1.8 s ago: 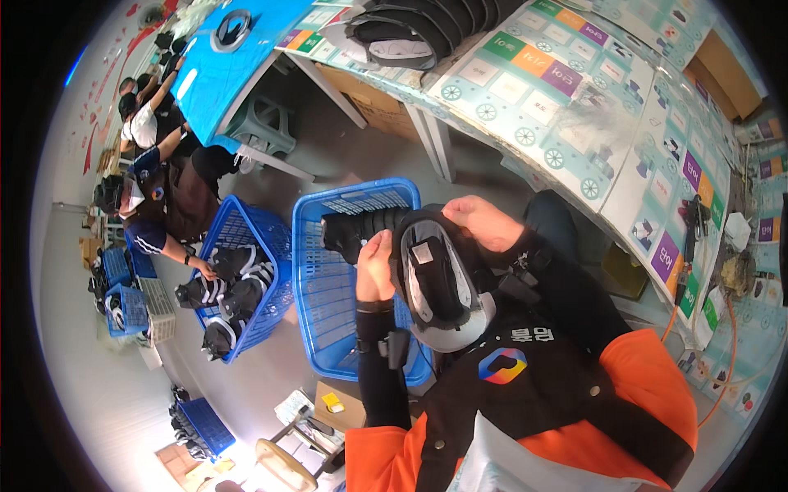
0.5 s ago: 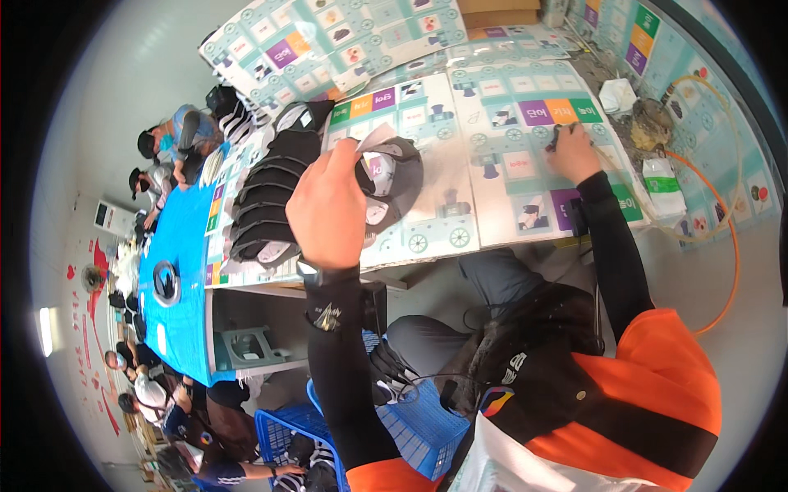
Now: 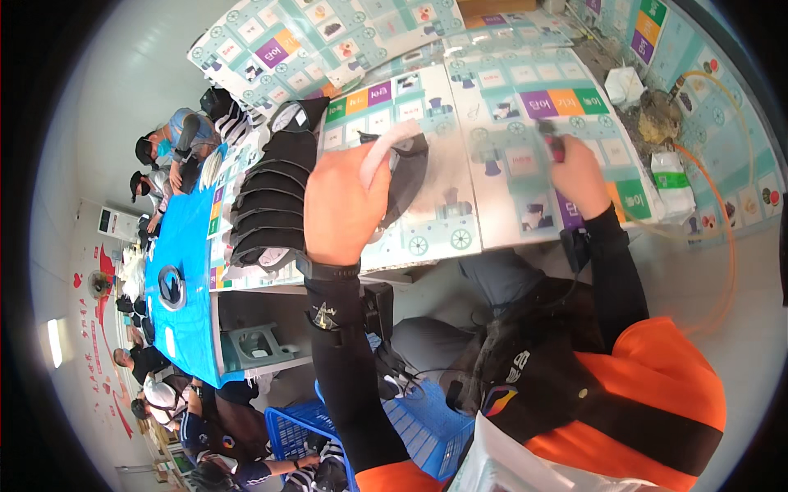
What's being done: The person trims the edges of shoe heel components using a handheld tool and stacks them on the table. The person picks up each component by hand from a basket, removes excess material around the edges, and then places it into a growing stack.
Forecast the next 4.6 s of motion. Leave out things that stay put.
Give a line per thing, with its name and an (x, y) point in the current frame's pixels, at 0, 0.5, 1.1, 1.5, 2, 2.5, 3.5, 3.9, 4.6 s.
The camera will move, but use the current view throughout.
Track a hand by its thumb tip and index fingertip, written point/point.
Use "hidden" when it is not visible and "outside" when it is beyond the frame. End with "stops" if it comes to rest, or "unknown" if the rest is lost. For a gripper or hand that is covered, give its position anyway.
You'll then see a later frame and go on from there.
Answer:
black spray gun with red knobs: (553, 145) (458, 194) (448, 183) (437, 201) (450, 188) (457, 186) (569, 126) (560, 138) (560, 138)
black and grey shoe upper: (394, 172) (395, 170) (395, 174) (394, 175) (398, 175) (398, 175) (289, 201) (169, 253) (170, 236)
left hand: (390, 162)/(381, 150) (401, 153)/(394, 151) (394, 166)/(391, 153) (391, 168)/(387, 157) (394, 166)/(394, 156) (390, 171)/(392, 160) (208, 320)/(228, 315) (260, 256)/(239, 234) (259, 236)/(258, 224)
right hand: (553, 156)/(559, 152) (467, 209)/(466, 210) (460, 195)/(458, 195) (457, 221)/(449, 213) (457, 202)/(457, 195) (467, 198)/(470, 191) (573, 127)/(572, 104) (494, 181)/(481, 163) (435, 251)/(420, 242)

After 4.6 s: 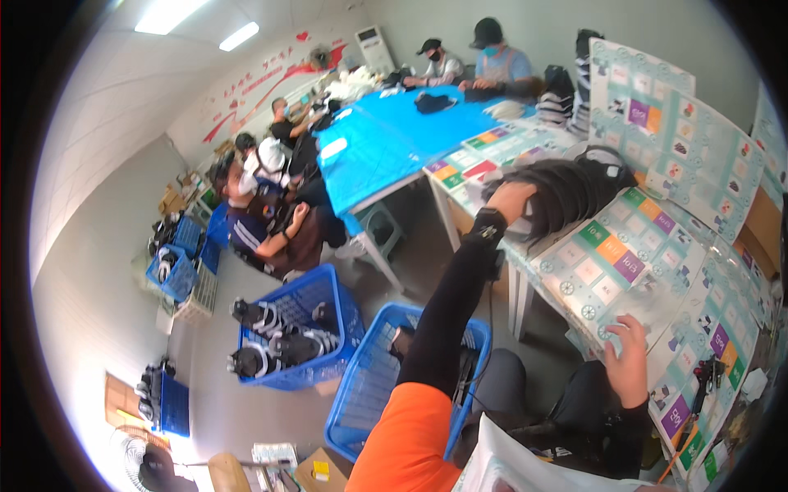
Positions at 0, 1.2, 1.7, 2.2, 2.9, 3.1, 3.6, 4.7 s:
black spray gun with red knobs: (707, 374) (707, 374) (707, 374) (707, 374) (707, 374) (707, 374) (705, 363) (647, 334)
black and grey shoe upper: (523, 207) (461, 290) (487, 390) (498, 400) (527, 350) (567, 323) (655, 287) (658, 292)
left hand: (524, 198)/(533, 191) (416, 270)/(418, 248) (454, 370)/(453, 356) (464, 369)/(464, 369) (440, 357)/(445, 335) (486, 338)/(484, 307) (641, 264)/(655, 255) (653, 283)/(656, 265)
right hand: (613, 346)/(615, 331) (536, 245)/(545, 239) (495, 360)/(496, 347) (510, 352)/(513, 355) (567, 331)/(567, 312) (614, 321)/(623, 307) (697, 371)/(708, 369) (644, 349)/(643, 348)

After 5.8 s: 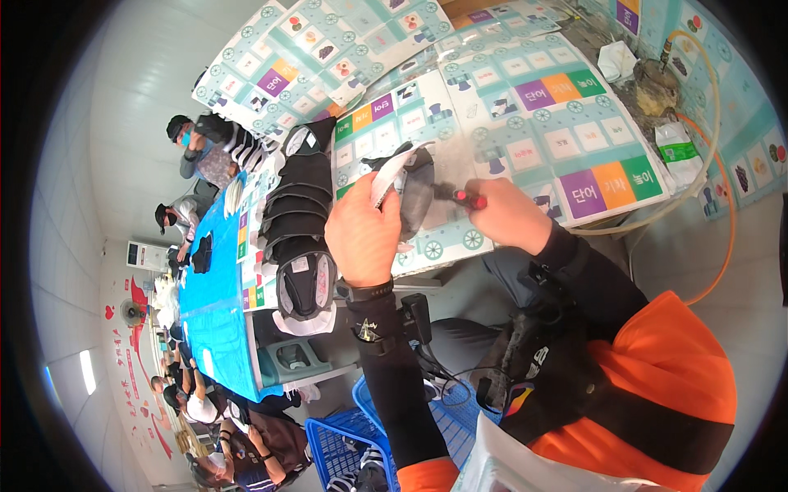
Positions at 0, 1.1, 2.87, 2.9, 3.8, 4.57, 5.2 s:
black spray gun with red knobs: (461, 196) (485, 183) (559, 121) (559, 121) (559, 121) (551, 116) (452, 171)
black and grey shoe upper: (406, 187) (367, 210) (200, 244) (200, 244) hidden hidden hidden
black and grey shoe upper: (303, 289) (303, 289) (448, 365) (449, 365) (447, 371) (368, 181) (398, 166)
left hand: (390, 193)/(374, 179) (330, 224)/(322, 225) (412, 374)/(404, 372) (410, 374)/(403, 371) (394, 386)/(385, 369) (328, 179)/(322, 174) (378, 140)/(370, 136)
right hand: (473, 207)/(474, 205) (490, 203)/(487, 186) (423, 341)/(415, 335) (423, 341)/(416, 335) (415, 341)/(397, 338) (556, 131)/(562, 115) (467, 185)/(466, 188)

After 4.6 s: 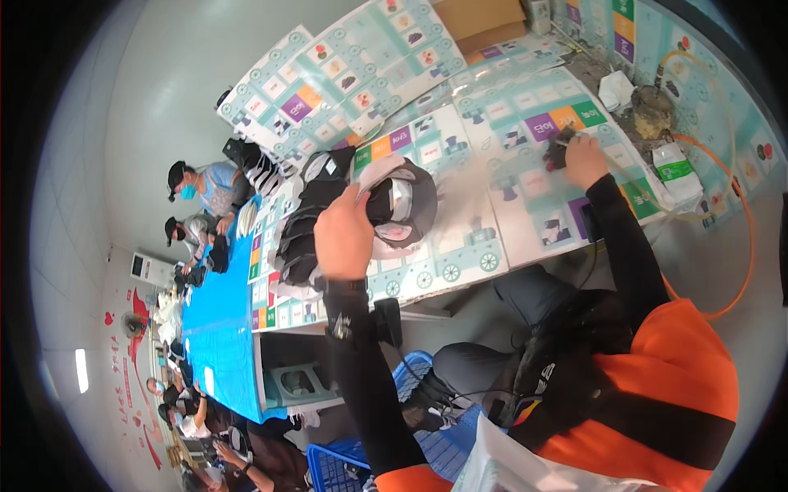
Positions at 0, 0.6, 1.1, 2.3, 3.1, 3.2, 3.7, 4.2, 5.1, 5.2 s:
black spray gun with red knobs: (560, 148) (473, 198) (461, 199) (463, 195) (474, 200) (523, 167) (568, 148) (564, 154) stops
black and grey shoe upper: (396, 204) (421, 194) (419, 199) (421, 199) (407, 211) (392, 217) (240, 339) (218, 288) stops
black and grey shoe upper: (299, 271) (299, 271) (299, 271) (299, 271) (299, 271) (299, 271) (299, 271) (311, 265) (476, 392) (473, 392)
left hand: (362, 198)/(355, 194) (407, 167)/(399, 163) (406, 174)/(396, 169) (409, 174)/(400, 169) (375, 202)/(368, 201) (346, 232)/(340, 236) (242, 377)/(244, 379) (308, 262)/(303, 249) (440, 394)/(438, 389) (438, 394)/(440, 389)
right hand: (565, 162)/(570, 146) (487, 211)/(485, 213) (476, 207)/(477, 211) (476, 206)/(475, 207) (486, 218)/(478, 207) (518, 180)/(519, 170) (541, 185)/(532, 162) (499, 252)/(487, 239) (446, 364)/(448, 359) (449, 357)/(450, 353)

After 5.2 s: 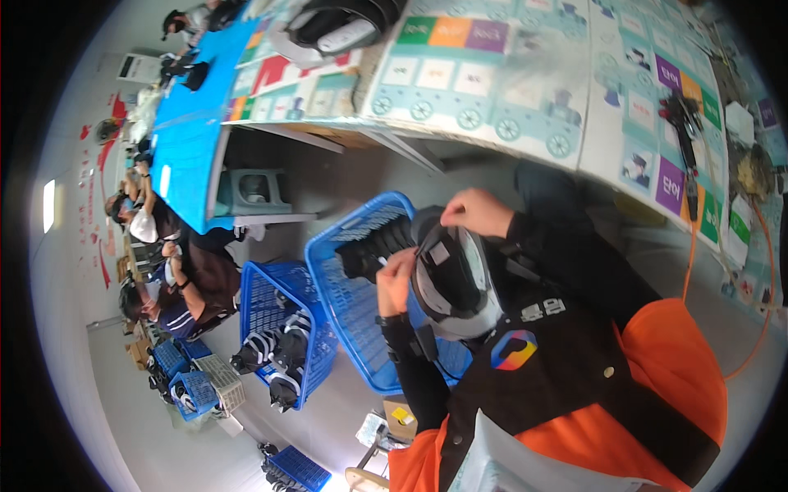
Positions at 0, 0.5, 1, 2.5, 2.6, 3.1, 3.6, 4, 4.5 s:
black spray gun with red knobs: (680, 116) (680, 116) (680, 116) (667, 109) (670, 114) (598, 83) (578, 80) (576, 69) (554, 80)
black and grey shoe upper: (453, 276) (459, 277) (452, 280) (590, 30) (604, 29) (609, 34) (597, 32) stops
left hand: (411, 258)/(415, 253) (423, 248)/(421, 245) (405, 248)/(416, 251) (546, 16)/(494, 19) (562, 18)/(505, 20) (563, 21)/(509, 28) (542, 21)/(489, 29) (541, 28)/(485, 34) (533, 26)/(480, 34)
right hand: (445, 223)/(446, 219) (450, 216)/(455, 217) (437, 222)/(438, 231) (669, 125)/(677, 117) (669, 129)/(680, 122) (600, 112)/(582, 102) (582, 105)/(570, 100) (579, 93)/(569, 87) (561, 107)/(552, 97)

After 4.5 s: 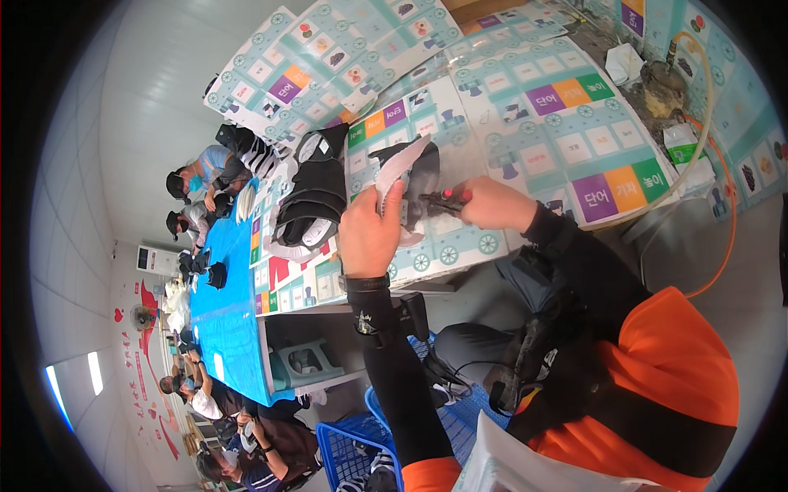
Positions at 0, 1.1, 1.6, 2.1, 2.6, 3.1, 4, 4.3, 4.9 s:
black spray gun with red knobs: (446, 200) (462, 177) (457, 189) (594, 106) (584, 121) stops
black and grey shoe upper: (410, 186) (415, 179) (415, 179) (303, 311) (217, 345) stops
black and grey shoe upper: (304, 231) (304, 231) (304, 231) (304, 231) (304, 231) (298, 226) (472, 373) (476, 364) (463, 371)
left hand: (398, 185)/(376, 210) (406, 179)/(382, 203) (405, 180)/(384, 200) (289, 358)/(301, 347) (268, 276)/(250, 269) (289, 221)/(287, 209) (429, 375)/(423, 377) (430, 365)/(434, 368) (407, 370)/(419, 358)
right hand: (467, 212)/(460, 207) (479, 187)/(475, 184) (479, 201)/(471, 197) (600, 121)/(598, 97) (597, 136)/(598, 106) (540, 191)/(529, 175) (433, 355)/(428, 350) (440, 334)/(440, 330) (437, 370)/(411, 357)

